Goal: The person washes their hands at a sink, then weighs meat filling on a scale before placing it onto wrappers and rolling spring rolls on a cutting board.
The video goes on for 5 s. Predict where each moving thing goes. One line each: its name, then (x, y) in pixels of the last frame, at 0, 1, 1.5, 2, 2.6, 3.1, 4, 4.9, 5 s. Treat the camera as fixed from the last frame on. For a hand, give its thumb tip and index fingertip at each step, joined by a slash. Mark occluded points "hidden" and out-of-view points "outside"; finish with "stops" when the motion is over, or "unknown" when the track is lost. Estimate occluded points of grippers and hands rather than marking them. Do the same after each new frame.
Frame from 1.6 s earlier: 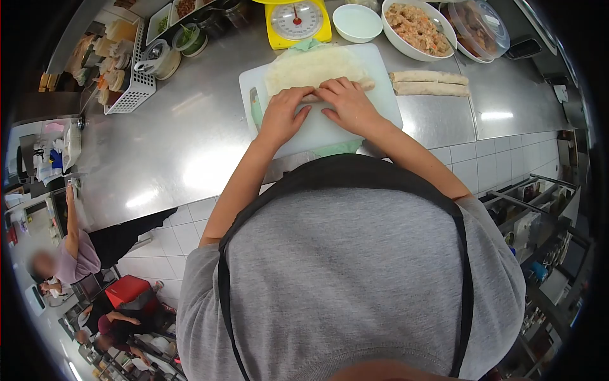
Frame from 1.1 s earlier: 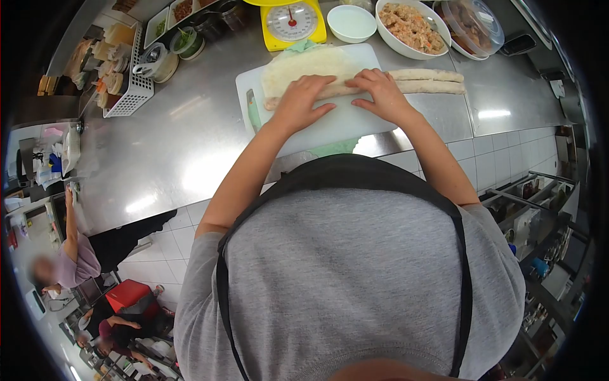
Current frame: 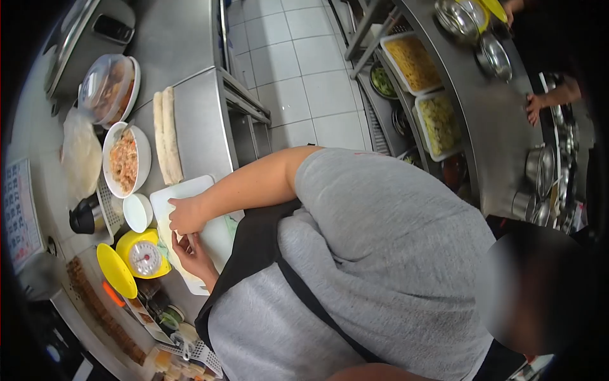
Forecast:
spring roll in pale wrapper: (177, 246) (189, 254) (187, 253) (188, 250) (186, 255) (191, 255) (191, 248) (187, 243) (188, 244)
left hand: (195, 232)/(175, 228) (210, 275)/(189, 282) (204, 274)/(189, 290) (201, 278)/(191, 291) (205, 274)/(182, 282) (205, 267)/(187, 266) (203, 262)/(194, 261) (197, 248)/(184, 246) (201, 257)/(191, 255)
right hand: (196, 229)/(191, 228) (194, 245)/(183, 249) (201, 267)/(190, 272) (206, 271)/(195, 276) (203, 268)/(194, 272) (195, 241)/(184, 244) (192, 229)/(184, 233) (189, 223)/(179, 227) (190, 224)/(181, 227)

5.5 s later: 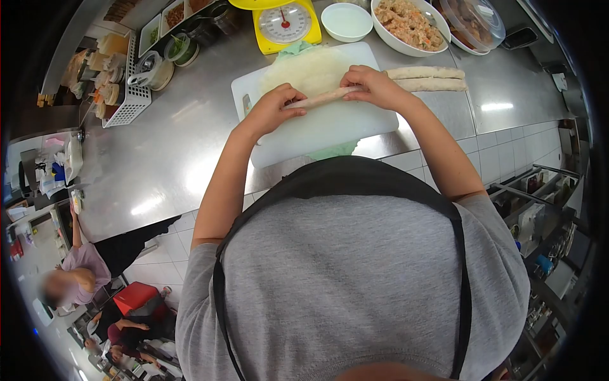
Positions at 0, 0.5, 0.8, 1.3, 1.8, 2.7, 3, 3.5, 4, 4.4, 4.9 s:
spring roll in pale wrapper: (322, 96) (323, 102) (322, 112) (315, 117) (315, 121) (321, 117) (324, 111) (322, 117) stops
left hand: (303, 110)/(304, 99) (304, 118)/(305, 107) (304, 128)/(305, 115) (282, 137)/(280, 122) (299, 141)/(301, 122) (327, 136)/(329, 99) (322, 143)/(326, 104) (278, 140)/(259, 112) (282, 140)/(260, 110) (282, 132)/(264, 105) (282, 126)/(269, 104)
right hand: (348, 97)/(346, 87) (349, 102)/(347, 91) (350, 117)/(349, 107) (329, 130)/(322, 116) (332, 128)/(325, 117) (344, 127)/(336, 114) (342, 100)/(338, 82) (316, 47)/(321, 36) (277, 113)/(272, 94) (307, 35)/(315, 19) (307, 99)/(311, 73)

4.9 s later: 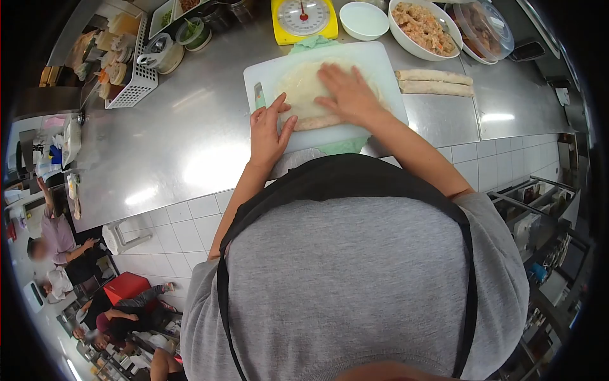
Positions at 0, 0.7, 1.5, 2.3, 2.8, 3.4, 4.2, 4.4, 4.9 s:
left hand: (295, 116)/(283, 93) (294, 116)/(285, 95) (295, 115)/(286, 95) (295, 116)/(286, 96) (295, 115)/(287, 96) (295, 116)/(286, 97) (319, 130)/(319, 101) (312, 129)/(311, 102) (320, 123)/(326, 102)
right hand: (320, 91)/(326, 67) (341, 33)/(351, 16) (359, 78)/(356, 66) (364, 36)/(366, 28) (373, 40)/(375, 36) (315, 101)/(311, 74) (342, 124)/(340, 111) (364, 118)/(364, 107) (364, 109)/(354, 97)

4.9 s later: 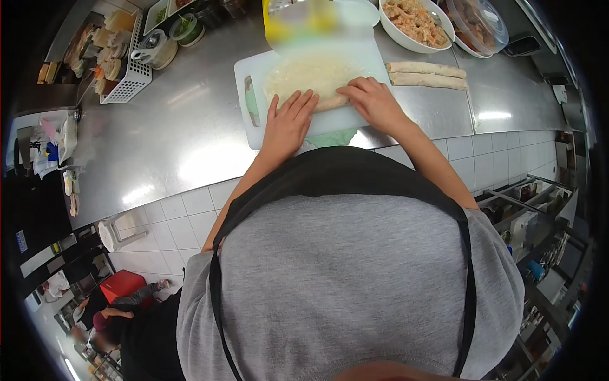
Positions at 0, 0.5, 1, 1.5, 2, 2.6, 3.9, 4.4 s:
spring roll in pale wrapper: (322, 101) (321, 100) (320, 100) (319, 90) (319, 87) (316, 84) (312, 76) (309, 70)
left hand: (308, 115)/(314, 94) (315, 119)/(319, 92) (289, 118)/(292, 102) (282, 105)/(280, 95) (312, 104)/(315, 88) (299, 96)/(300, 82) (302, 84)/(302, 72) (297, 70)/(300, 62)
right hand: (353, 100)/(343, 89) (336, 116)/(323, 91) (356, 108)/(350, 91) (357, 86)/(357, 80) (337, 97)/(329, 84) (339, 84)/(331, 72) (325, 79)/(323, 69) (321, 68)/(316, 58)

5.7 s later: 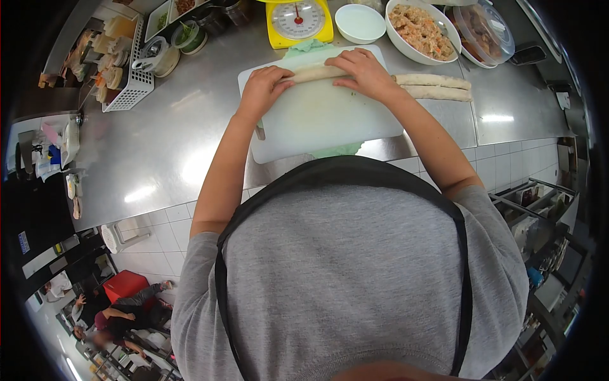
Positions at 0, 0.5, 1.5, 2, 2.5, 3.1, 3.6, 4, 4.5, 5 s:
spring roll in pale wrapper: (312, 73) (315, 69) (317, 100) (319, 90) (323, 104) (318, 92) (323, 104) (323, 86) (337, 71) (337, 80)
left hand: (291, 80)/(289, 72) (298, 76)/(298, 66) (304, 108)/(305, 92) (316, 102)/(309, 72) (317, 131)/(313, 99) (299, 104)/(294, 74) (323, 135)/(313, 97) (317, 96)/(304, 60) (351, 80)/(343, 67) (367, 81)/(362, 72)
right hand: (336, 77)/(331, 65) (335, 71)/(331, 60) (336, 107)/(327, 91) (333, 94)/(326, 76) (339, 117)/(336, 88) (340, 99)/(335, 78) (330, 129)/(327, 94) (344, 91)/(342, 75) (352, 75)/(350, 47) (357, 103)/(348, 71)

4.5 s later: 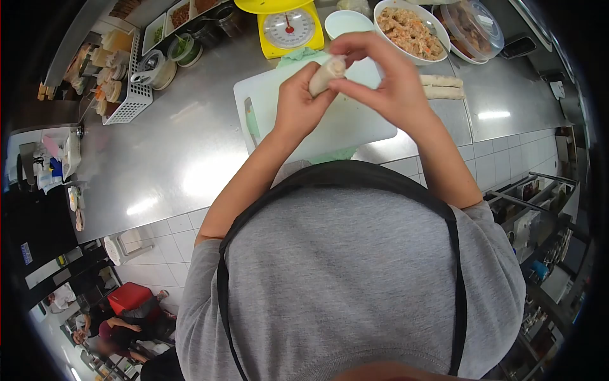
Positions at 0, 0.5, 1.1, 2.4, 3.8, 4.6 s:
spring roll in pale wrapper: (325, 77) (325, 86) (327, 89) (302, 87) (332, 97) (443, 106)
left hand: (341, 85)/(333, 72) (354, 85)/(350, 76) (361, 81)/(344, 85) (293, 37)/(284, 52) (315, 107)/(311, 92) (411, 110)/(416, 86)
right hand: (339, 80)/(336, 53) (345, 106)/(333, 76) (352, 138)/(345, 90) (327, 123)/(325, 107) (352, 102)/(352, 89) (461, 118)/(475, 99)

